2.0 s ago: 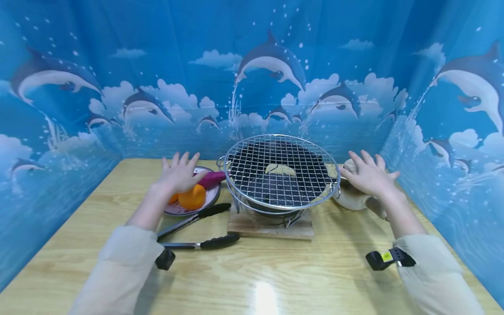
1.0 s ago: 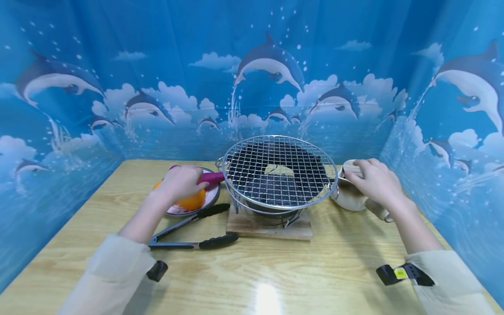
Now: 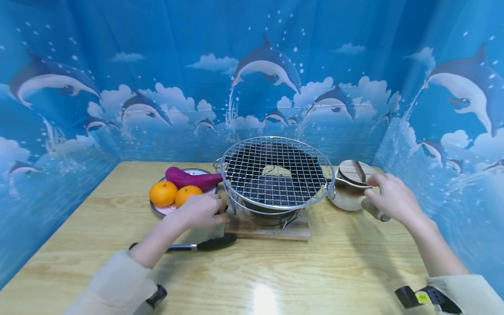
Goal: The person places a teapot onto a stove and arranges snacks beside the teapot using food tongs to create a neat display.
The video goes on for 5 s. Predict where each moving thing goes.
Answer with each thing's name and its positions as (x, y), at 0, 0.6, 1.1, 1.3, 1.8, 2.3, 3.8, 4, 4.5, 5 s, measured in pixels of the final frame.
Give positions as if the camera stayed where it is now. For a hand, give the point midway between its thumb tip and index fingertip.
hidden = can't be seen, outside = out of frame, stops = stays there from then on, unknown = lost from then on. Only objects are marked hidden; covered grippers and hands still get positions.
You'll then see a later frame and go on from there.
left hand: (223, 219) (233, 231) stops
right hand: (366, 187) (369, 191) (369, 195) (370, 196) (371, 202) (374, 208) stops

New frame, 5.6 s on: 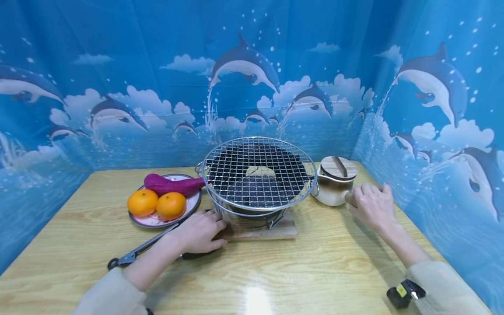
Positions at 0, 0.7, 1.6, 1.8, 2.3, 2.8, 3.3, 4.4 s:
ceramic teapot with wooden lid: (335, 182) (337, 176) (339, 167) (341, 166) (340, 159) (340, 155) (340, 151) (336, 147)
right hand: (357, 200) (363, 194) (368, 187) (369, 185) (371, 178) (372, 173) (371, 170) (367, 167)

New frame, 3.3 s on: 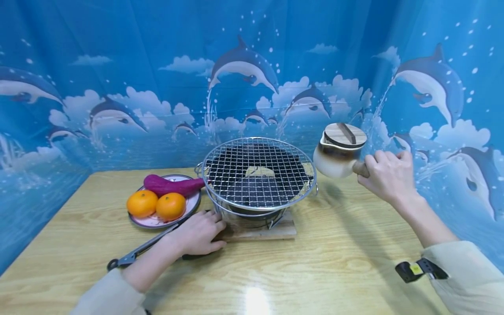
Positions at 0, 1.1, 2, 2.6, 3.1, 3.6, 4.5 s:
ceramic teapot with wooden lid: (339, 151) (335, 147) (333, 136) (333, 132) (331, 129) (326, 127) (316, 125)
right hand: (370, 170) (366, 166) (364, 156) (366, 151) (364, 149) (363, 146) (354, 145)

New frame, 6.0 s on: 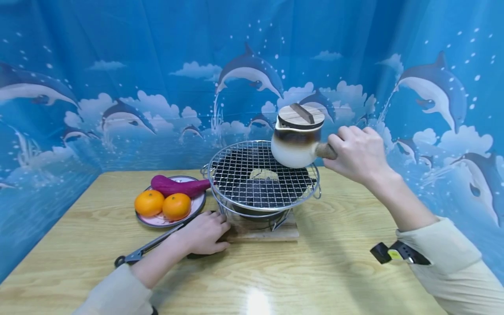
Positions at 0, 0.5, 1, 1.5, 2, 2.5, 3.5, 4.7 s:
left hand: (228, 238) (228, 238) (229, 238) (228, 238) (228, 237) (228, 237) (228, 240) (217, 235)
right hand: (334, 151) (329, 151) (328, 153) (326, 153) (321, 151) (319, 157) (337, 195) (290, 239)

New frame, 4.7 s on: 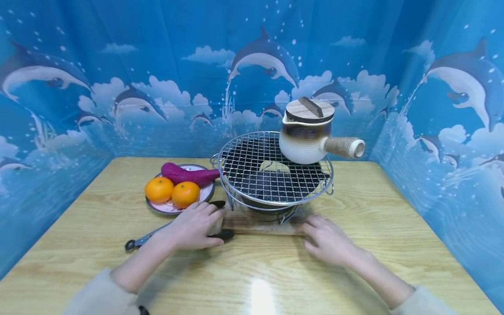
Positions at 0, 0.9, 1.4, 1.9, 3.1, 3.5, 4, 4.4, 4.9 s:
metal food tongs with black tips: (178, 230) (178, 230) (178, 230) (178, 230) (180, 232) (181, 231) (176, 226) (169, 219) (161, 212)
left hand: (224, 227) (197, 226) (192, 229) (193, 230) (193, 233) (194, 230) (189, 226) (182, 216) (175, 208)

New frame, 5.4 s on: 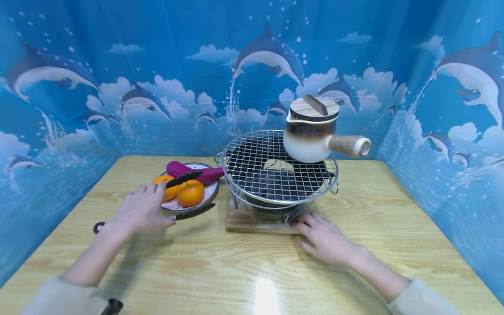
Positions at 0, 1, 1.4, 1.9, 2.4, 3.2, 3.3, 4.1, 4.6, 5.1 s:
metal food tongs with black tips: (156, 207) (147, 204) stops
left hand: (169, 204) (163, 202) (162, 202) (161, 202) (161, 203) (160, 199) stops

